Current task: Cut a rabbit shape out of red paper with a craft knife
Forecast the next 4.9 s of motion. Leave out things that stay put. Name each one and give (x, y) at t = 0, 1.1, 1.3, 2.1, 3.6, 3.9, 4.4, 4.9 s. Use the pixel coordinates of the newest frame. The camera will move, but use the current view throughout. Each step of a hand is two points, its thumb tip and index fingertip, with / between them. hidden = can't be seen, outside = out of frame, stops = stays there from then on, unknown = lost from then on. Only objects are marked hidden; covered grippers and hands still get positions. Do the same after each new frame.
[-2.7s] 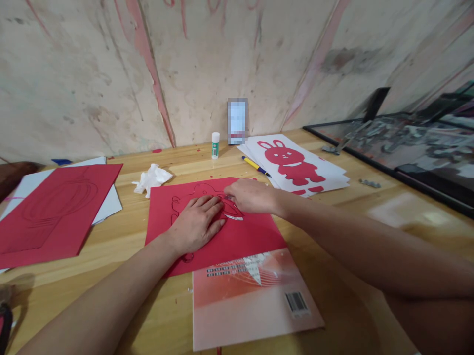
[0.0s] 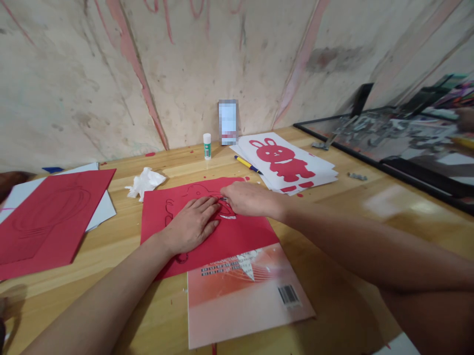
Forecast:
right hand: (231, 201)/(227, 202) (231, 201)/(226, 202) (231, 202)/(227, 203) (234, 203)/(229, 204) (239, 197)/(234, 201) (240, 199)/(232, 202) stops

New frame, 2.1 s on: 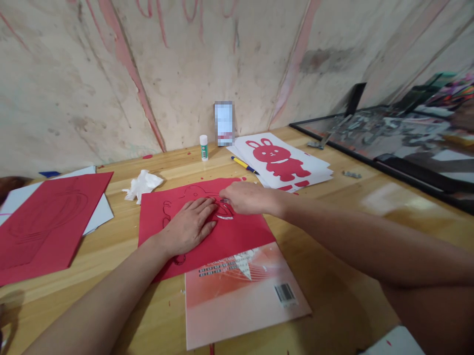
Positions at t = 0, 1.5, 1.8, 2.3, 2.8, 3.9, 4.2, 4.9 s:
silver craft knife: (224, 200) (228, 199) (226, 200) (227, 199) (229, 200) (233, 200) stops
left hand: (215, 222)/(219, 207) (223, 219)/(227, 203) (223, 221)/(224, 204) (224, 221)/(225, 204) (223, 221)/(225, 205) (224, 221)/(229, 201) (225, 221)/(229, 207) (225, 221)/(232, 207)
right hand: (231, 203)/(226, 205) (236, 197)/(231, 202) (237, 199)/(229, 203) (237, 200)/(229, 203) (240, 200)/(233, 204) (244, 198)/(233, 202) stops

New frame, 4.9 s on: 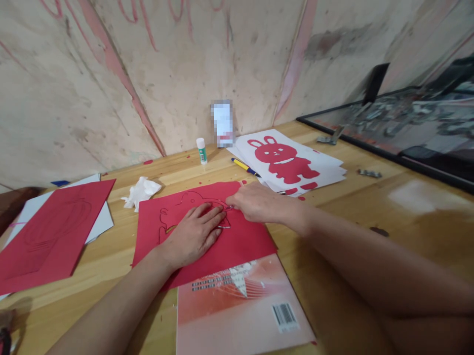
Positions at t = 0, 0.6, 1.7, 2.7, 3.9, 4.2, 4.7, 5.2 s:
silver craft knife: (232, 206) (231, 205) (231, 207) (222, 205) (225, 206) (228, 188) (238, 183) hidden
left hand: (221, 231)/(229, 214) (221, 231)/(228, 215) (220, 230)/(228, 215) (217, 232)/(221, 218) (217, 231)/(222, 216) (211, 225)/(215, 209) (201, 219)/(207, 209) (171, 210)/(172, 197)
right hand: (242, 207)/(235, 210) (241, 206)/(235, 209) (241, 208)/(235, 210) (226, 209)/(223, 207) (230, 208)/(228, 210) (231, 187)/(230, 186) (241, 185)/(240, 184) (227, 192)/(230, 184)

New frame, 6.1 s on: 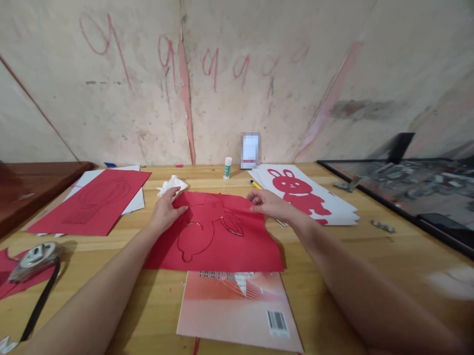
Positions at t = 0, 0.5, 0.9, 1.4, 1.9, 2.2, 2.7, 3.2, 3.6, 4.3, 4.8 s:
left hand: (188, 205)/(182, 188) (191, 201)/(190, 186) (232, 241)/(233, 222) (232, 242)/(234, 222) (231, 244)/(232, 221) (230, 241)/(225, 215) (229, 242)/(224, 216) unknown
right hand: (252, 209)/(248, 205) (244, 207)/(244, 208) (240, 208)/(240, 211) (241, 207)/(242, 211) (237, 207)/(243, 208) (238, 203)/(240, 207) (240, 203)/(238, 205) (239, 203)/(237, 202) (239, 203)/(237, 204) (235, 202)/(242, 208) (227, 208)/(232, 207)

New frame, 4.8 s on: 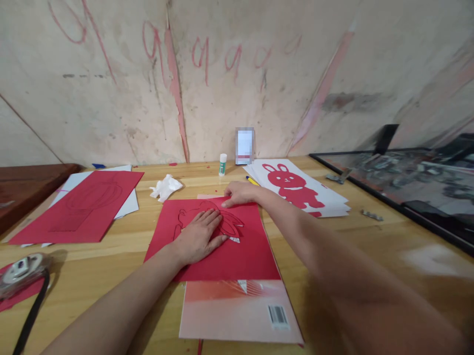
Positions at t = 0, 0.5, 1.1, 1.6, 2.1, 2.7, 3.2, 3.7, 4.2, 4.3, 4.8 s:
left hand: (227, 237)/(224, 217) (227, 238)/(224, 217) (226, 232)/(220, 210) (224, 234)/(219, 214) (225, 236)/(219, 213) (226, 236)/(219, 214) (226, 236)/(219, 217) (225, 236)/(219, 216) (201, 213)/(205, 204) (194, 208)/(198, 198) (203, 206)/(204, 205)
right hand: (224, 206)/(229, 205) (222, 206)/(223, 207) (221, 202)/(222, 203) (224, 204)/(225, 205) (208, 200)/(209, 203) (208, 200)/(209, 203) (208, 200)/(208, 204) (208, 200)/(208, 203) (206, 199)/(207, 203) (205, 199)/(206, 203) (207, 202)/(207, 202)

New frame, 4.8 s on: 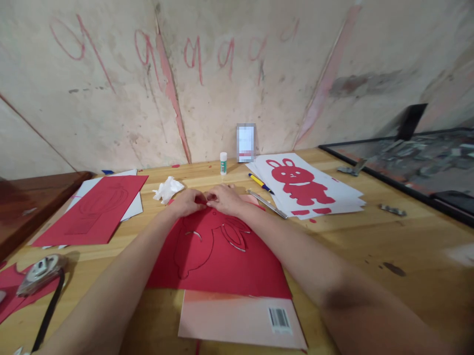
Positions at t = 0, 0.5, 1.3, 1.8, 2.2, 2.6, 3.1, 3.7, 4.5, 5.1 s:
left hand: (204, 207)/(205, 205) (203, 208)/(203, 209) (204, 208)/(203, 210) (201, 210)/(198, 211) (201, 210)/(199, 211) (200, 210)/(196, 211) (200, 211)/(198, 212) (200, 210)/(197, 212) (192, 211)/(192, 211) (191, 213)/(191, 211)
right hand: (208, 203)/(208, 202) (208, 208)/(212, 197) (209, 209)/(211, 197) (207, 208)/(210, 196) (206, 213)/(210, 197) (207, 214)/(210, 198) (207, 212)/(210, 198) (204, 216)/(209, 199) (207, 216)/(208, 195) (191, 247)/(184, 228)

